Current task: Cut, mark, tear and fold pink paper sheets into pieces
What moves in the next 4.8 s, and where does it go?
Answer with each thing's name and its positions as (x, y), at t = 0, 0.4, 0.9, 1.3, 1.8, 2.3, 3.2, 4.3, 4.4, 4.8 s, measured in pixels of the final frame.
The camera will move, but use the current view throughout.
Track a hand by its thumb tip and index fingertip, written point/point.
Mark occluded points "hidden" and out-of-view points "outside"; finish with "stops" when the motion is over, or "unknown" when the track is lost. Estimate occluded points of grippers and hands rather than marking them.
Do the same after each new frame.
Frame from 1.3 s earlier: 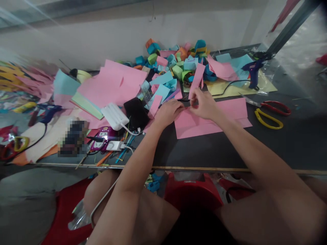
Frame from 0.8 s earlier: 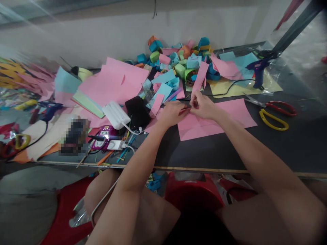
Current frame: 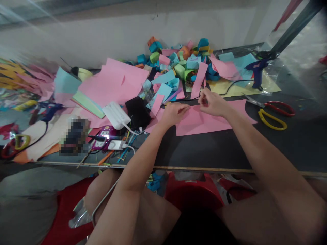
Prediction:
long folded pink paper sheet: (215, 118) (213, 117) (209, 119) (204, 116) (203, 110) (202, 103) (203, 101) (200, 101) (197, 110) (195, 118)
left hand: (187, 108)/(190, 111) (187, 107)/(188, 110) (183, 107)/(184, 109) (178, 105)/(178, 107) (175, 98)/(173, 98) unknown
right hand: (201, 109)/(203, 99) (218, 104)/(222, 94) (227, 107)/(229, 97) (237, 100)/(240, 93) (227, 95)/(230, 94) (233, 82)/(242, 96) (240, 77)/(249, 95) (240, 81)/(245, 97) (228, 84)/(238, 99) (215, 91)/(230, 103)

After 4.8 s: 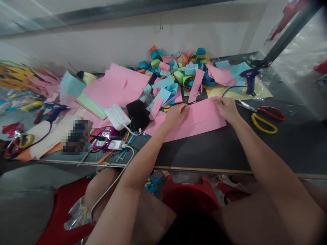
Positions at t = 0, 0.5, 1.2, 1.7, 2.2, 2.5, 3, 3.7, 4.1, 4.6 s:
long folded pink paper sheet: (192, 120) (190, 130) (184, 125) (185, 126) (184, 126) (183, 125) (182, 124) (195, 124) stops
left hand: (187, 107)/(188, 107) (191, 112)/(192, 114) (194, 111)/(194, 112) (196, 111)/(195, 113) (199, 111)/(195, 112) (199, 111)/(194, 112) (195, 109)/(192, 111) (195, 112)/(191, 113) (196, 112)/(193, 115) (196, 111)/(195, 114)
right hand: (210, 95)/(224, 106) (206, 110)/(223, 113) (206, 109)/(210, 103) (204, 114)/(204, 106) (205, 113)/(206, 106) (210, 111)/(211, 103) (218, 105)/(223, 98) (208, 111)/(209, 104) (201, 115)/(197, 105) (204, 113)/(203, 104)

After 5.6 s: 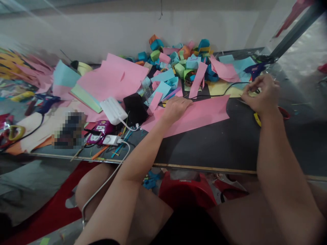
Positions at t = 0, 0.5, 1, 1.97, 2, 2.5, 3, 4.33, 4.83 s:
long folded pink paper sheet: (196, 114) (183, 112) (190, 105) (199, 101) (199, 101) (199, 99) (199, 97) (193, 89) (198, 83)
left hand: (191, 102)/(190, 103) (199, 106)/(194, 110) unknown
right hand: (242, 93)/(251, 85) (200, 109)/(202, 89) (203, 102)/(207, 101) (202, 108)/(200, 106) (201, 109)/(200, 106) (206, 108)/(205, 105) (215, 103)/(216, 101) (216, 95)/(218, 100) (229, 87)/(228, 89)

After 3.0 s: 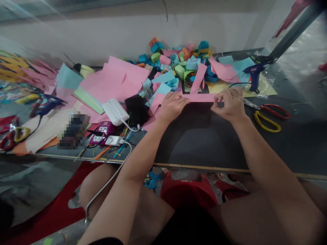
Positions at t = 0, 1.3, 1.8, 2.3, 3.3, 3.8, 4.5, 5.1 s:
long folded pink paper sheet: (199, 98) (193, 89) (198, 84) (202, 100) (201, 126) (205, 122) (203, 126) (202, 124)
small pink paper piece: (150, 122) (150, 122) (150, 122) (150, 122) (150, 122) (150, 122) (158, 122) (179, 104)
left hand: (188, 100)/(188, 102) (180, 96)/(183, 91) (171, 90)/(174, 86) (216, 131)/(215, 129) (198, 112)/(196, 111) (196, 109)/(196, 111) (165, 119)/(165, 109) (177, 106)/(181, 105)
right hand: (215, 103)/(216, 102) (216, 96)/(218, 101) (229, 88)/(228, 89) (209, 94)/(209, 94) (199, 113)/(197, 115) (204, 109)/(203, 103) (198, 112)/(196, 102) (199, 108)/(199, 101)

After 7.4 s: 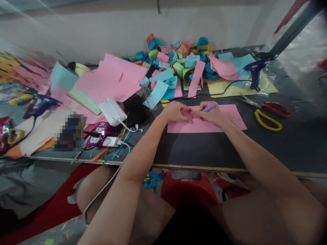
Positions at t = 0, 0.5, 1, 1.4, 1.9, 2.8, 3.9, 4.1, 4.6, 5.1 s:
long folded pink paper sheet: (206, 120) (206, 120) (206, 120) (205, 120) (206, 120) (205, 119) (208, 116) (208, 116) (213, 117) (211, 114)
small pink paper piece: (192, 116) (193, 115) (193, 115) (194, 115) (195, 113) hidden (118, 98) (156, 66) (208, 116) (204, 113)
purple pen: (206, 110) (210, 109) (214, 106) (222, 101) (217, 103) (213, 105) (217, 102) (221, 99) (238, 94) (217, 102)
left hand: (191, 122)/(190, 112) (191, 123)/(190, 112) (192, 123)/(191, 111) (191, 123)/(190, 112) (192, 107)/(198, 101) (198, 111)/(202, 102) (140, 83)/(146, 88) (162, 84)/(164, 79) (199, 118)/(203, 112) (202, 114)/(202, 104)
right hand: (192, 111)/(202, 113) (199, 110)/(206, 112) (204, 108)/(210, 110) (212, 102)/(218, 104) (202, 100)/(208, 105) (199, 99)/(209, 107) (209, 87)/(205, 95) (218, 83)/(210, 93) (240, 77)/(226, 85) (201, 97)/(210, 105)

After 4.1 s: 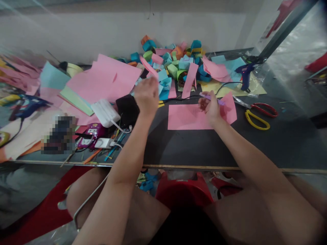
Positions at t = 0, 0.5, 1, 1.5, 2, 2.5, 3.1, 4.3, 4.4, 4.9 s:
small pink paper piece: (149, 67) (200, 116) (197, 114) (198, 109) (194, 110) (193, 110) stops
purple pen: (213, 99) (228, 95) (209, 102) (219, 97) (214, 100) (213, 104) (208, 109) (203, 105) (204, 104) (206, 104)
left hand: (156, 85)/(158, 80) (193, 118)/(197, 113) (195, 115)/(195, 105) (190, 110)/(188, 115) (189, 112)/(182, 115) (191, 116)/(186, 114) (188, 115)/(184, 117) stops
right hand: (210, 85)/(203, 94) (230, 79)/(217, 87) (193, 98)/(203, 105) (207, 91)/(213, 100) (204, 90)/(203, 97) (195, 108)/(209, 99) (204, 114)/(204, 110) (193, 108)/(199, 110) (194, 107)/(200, 109) (198, 107)/(203, 109)

